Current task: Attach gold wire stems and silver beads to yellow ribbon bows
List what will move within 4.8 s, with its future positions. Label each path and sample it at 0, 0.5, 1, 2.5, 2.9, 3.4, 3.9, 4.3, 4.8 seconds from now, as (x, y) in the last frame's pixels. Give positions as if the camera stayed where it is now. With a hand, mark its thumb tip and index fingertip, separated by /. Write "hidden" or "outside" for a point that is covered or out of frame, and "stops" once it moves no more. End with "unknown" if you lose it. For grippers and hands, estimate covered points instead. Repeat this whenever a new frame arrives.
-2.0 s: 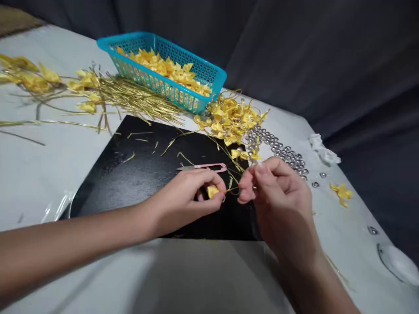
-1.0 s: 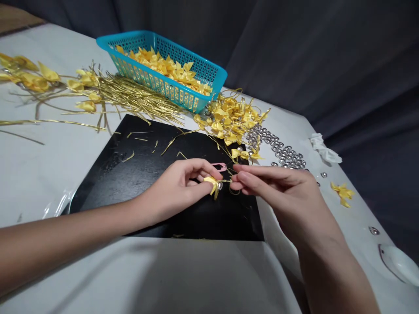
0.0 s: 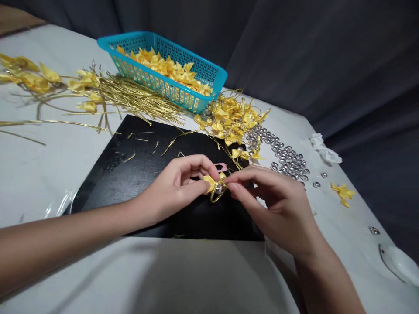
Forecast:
yellow ribbon bow with silver bead and gold loop: (215, 185) (217, 186) (216, 187) (212, 186) (213, 191) (210, 178) (201, 162) (197, 173) (189, 180)
pink thread snips: (221, 167) (221, 167) (221, 167) (221, 167) (211, 163) (243, 149) (238, 170) (235, 172) (224, 184)
left hand: (214, 185)/(218, 182) (219, 187)/(219, 182) (224, 175)/(222, 181) (203, 156)/(202, 166) (203, 151)/(200, 164) (204, 138)/(196, 149) (202, 135)/(195, 144) (205, 138)/(198, 146) (207, 138)/(201, 147)
right hand: (231, 184)/(225, 187) (229, 179)/(226, 182) (224, 180)/(222, 181) (232, 172)/(229, 169) (219, 174)/(215, 166) (238, 160)/(236, 175) (227, 174)/(225, 179) (223, 180)/(227, 184) (208, 183)/(218, 198)

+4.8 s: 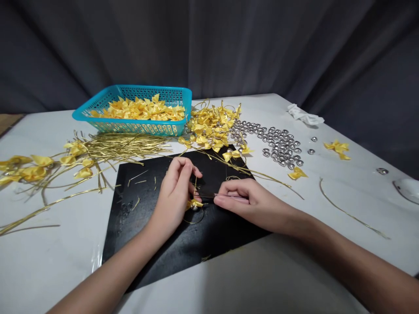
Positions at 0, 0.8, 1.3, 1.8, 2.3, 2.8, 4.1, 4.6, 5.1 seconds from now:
yellow ribbon bow with silver bead and gold loop: (194, 205) (197, 205) (198, 207) (200, 208) (199, 208) (200, 210) (201, 209) (216, 190) (213, 185)
pink thread snips: (224, 198) (222, 200) (221, 201) (220, 200) (220, 200) (221, 201) (234, 174) (245, 167) (253, 163)
left hand: (195, 161)/(193, 171) (198, 163)/(196, 172) (199, 164)/(198, 174) (201, 165)/(201, 174) (202, 165)/(202, 176) (208, 166)/(205, 177) (212, 214)/(196, 203) (220, 191)/(222, 190) (225, 188)/(221, 181)
right hand: (212, 200)/(226, 209) (210, 201)/(228, 212) (209, 205)/(228, 212) (208, 203)/(229, 211) (209, 203)/(229, 211) (208, 205)/(227, 213) (217, 184)/(242, 186) (222, 179)/(239, 184) (218, 187)/(247, 177)

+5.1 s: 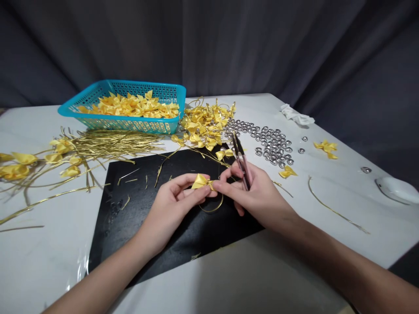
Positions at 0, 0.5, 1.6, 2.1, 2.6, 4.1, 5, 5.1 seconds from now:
yellow ribbon bow with silver bead and gold loop: (204, 183) (211, 178) (210, 183) (209, 185) (204, 182) (214, 188) stops
pink thread snips: (241, 161) (240, 160) (240, 156) (239, 157) (242, 155) (235, 164) (231, 166) (232, 166)
left hand: (215, 187)/(212, 179) (209, 184)/(201, 179) (204, 184)/(204, 189) (200, 185)/(201, 188) (187, 178)/(187, 179) (204, 193)/(204, 192) (202, 188)/(202, 192) (201, 187)/(202, 193)
right hand: (208, 186)/(237, 176) (218, 180)/(242, 180) (215, 178)/(240, 175) (215, 178)/(239, 176) (220, 180)/(244, 174) (215, 190)/(235, 179) (216, 192)/(232, 183) (216, 191)/(231, 183)

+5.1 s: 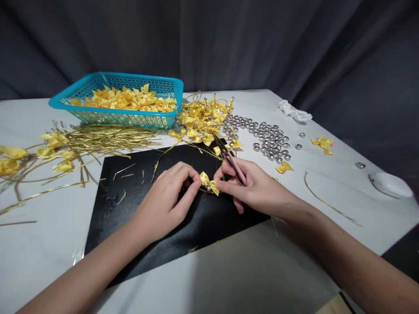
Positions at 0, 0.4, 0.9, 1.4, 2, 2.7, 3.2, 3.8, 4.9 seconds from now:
yellow ribbon bow with silver bead and gold loop: (209, 183) (207, 184) (209, 184) (209, 185) (209, 191) (211, 194) (209, 194) (210, 193) (216, 195)
left hand: (199, 181)/(200, 187) (196, 180)/(196, 191) (202, 185)/(201, 186) (195, 183)/(196, 190) (203, 189)/(205, 190) (204, 194)/(207, 193) (203, 191)/(205, 191) (199, 195)/(203, 193) (201, 198)/(206, 201)
right hand: (213, 185)/(229, 176) (213, 186)/(229, 176) (208, 189)/(230, 177) (211, 189)/(230, 176) (209, 192)/(229, 176) (210, 190)/(230, 177) stops

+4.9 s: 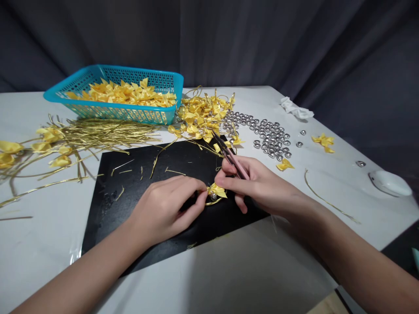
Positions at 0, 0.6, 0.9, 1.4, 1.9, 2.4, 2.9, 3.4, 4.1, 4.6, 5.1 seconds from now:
yellow ribbon bow with silver bead and gold loop: (215, 192) (215, 188) (210, 176) (204, 177) (206, 180) (206, 182) (203, 182) (205, 182) (205, 181) (208, 187) (208, 188)
pink thread snips: (231, 156) (231, 155) (233, 139) (219, 169) (225, 164) (222, 166) (226, 166) stops
left hand: (201, 195)/(206, 197) (200, 192)/(205, 194) (197, 182)/(200, 182) (202, 184)/(203, 180) (200, 182)/(198, 178) (210, 190)/(202, 186) (205, 194)/(195, 182) (209, 193)/(205, 183) (204, 183)/(206, 179) (208, 184)/(206, 191) (208, 183)/(203, 193)
right hand: (210, 185)/(232, 173) (207, 173)/(230, 175) (231, 150)/(256, 166) (200, 183)/(211, 191) (206, 178)/(218, 184) (203, 183)/(216, 187) (209, 176)/(220, 183) (209, 176)/(227, 181) (210, 175)/(229, 182) (208, 173)/(235, 181) (208, 174)/(237, 182)

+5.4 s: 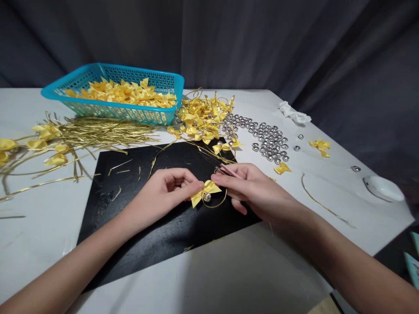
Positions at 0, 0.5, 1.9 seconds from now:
left hand: (207, 185)/(201, 195) (206, 185)/(203, 191) (204, 196)/(202, 195)
right hand: (206, 177)/(234, 187) (206, 181)/(231, 188) (209, 180)/(225, 189)

